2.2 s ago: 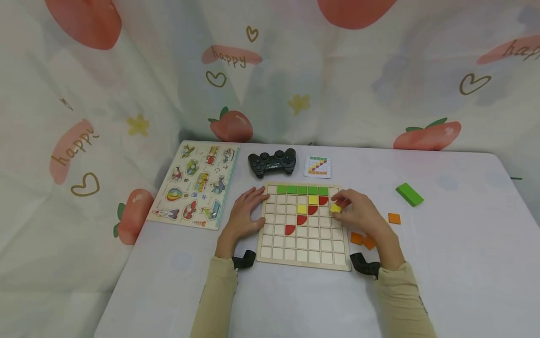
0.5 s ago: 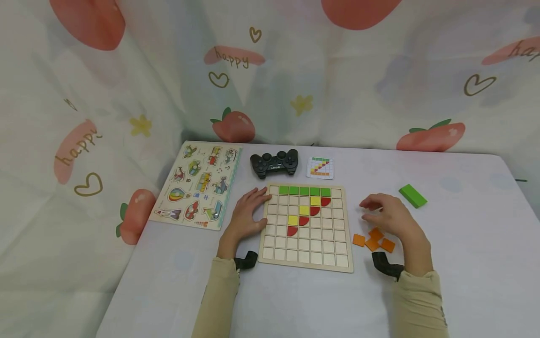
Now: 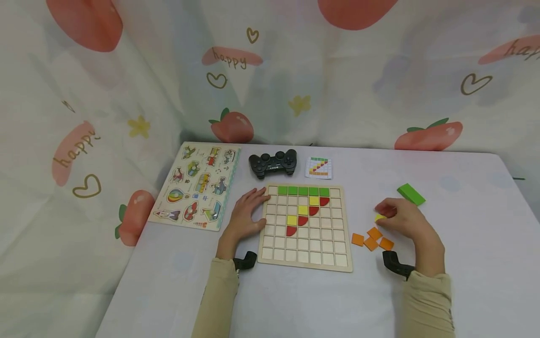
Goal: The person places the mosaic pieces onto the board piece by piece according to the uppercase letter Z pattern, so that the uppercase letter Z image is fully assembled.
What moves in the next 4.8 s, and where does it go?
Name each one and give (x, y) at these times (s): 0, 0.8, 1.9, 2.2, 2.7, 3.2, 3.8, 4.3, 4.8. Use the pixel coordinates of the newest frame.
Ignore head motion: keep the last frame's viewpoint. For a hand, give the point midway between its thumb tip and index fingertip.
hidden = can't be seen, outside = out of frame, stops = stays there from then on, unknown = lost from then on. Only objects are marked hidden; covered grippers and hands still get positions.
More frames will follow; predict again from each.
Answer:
yellow square tile: (380, 219) (331, 211) (280, 229) stops
orange square tile: (396, 220) (396, 220) (396, 220) (396, 220) (396, 220) (396, 222) (328, 215) (281, 240) (279, 242)
right hand: (385, 217) (336, 212) (290, 227) (323, 214) (407, 220) (406, 223) (338, 217) (292, 240) (290, 245)

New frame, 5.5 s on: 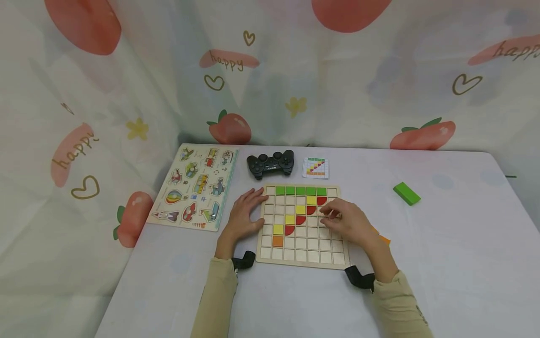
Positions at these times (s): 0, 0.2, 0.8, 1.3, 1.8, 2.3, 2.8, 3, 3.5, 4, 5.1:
orange square tile: (355, 238) (355, 238) (355, 224) (318, 226) (289, 240) stops
orange square tile: (371, 232) (371, 232) (371, 232) (371, 232) (371, 232) (371, 232) (371, 232) (371, 232) (369, 226) (368, 221) (310, 235)
right hand: (330, 218) (350, 222) (361, 224) (326, 228) (298, 242) (299, 244) (298, 243) (305, 234) (358, 216) (372, 217) (317, 235)

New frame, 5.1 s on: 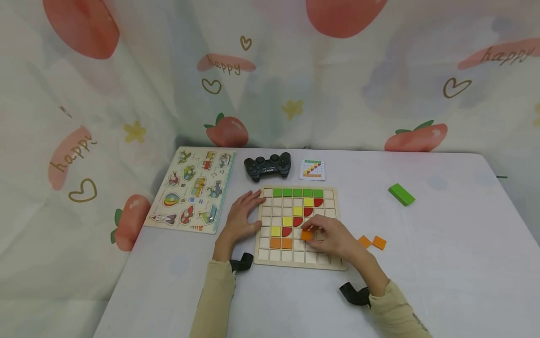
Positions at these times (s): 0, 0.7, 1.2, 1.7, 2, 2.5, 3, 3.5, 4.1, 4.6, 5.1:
orange square tile: (307, 236) (299, 243) stops
orange square tile: (364, 241) (364, 241) (364, 241) (364, 241) (366, 240) (329, 237) (311, 244) stops
orange square tile: (379, 243) (379, 243) (379, 243) (379, 243) (379, 243) (379, 243) (379, 243) (379, 243) (379, 239) (379, 242) (333, 238)
right hand: (314, 235) (306, 243) (349, 231) (368, 236) (370, 237) (334, 235) (315, 242) (336, 231) (377, 240) (383, 242) (341, 239)

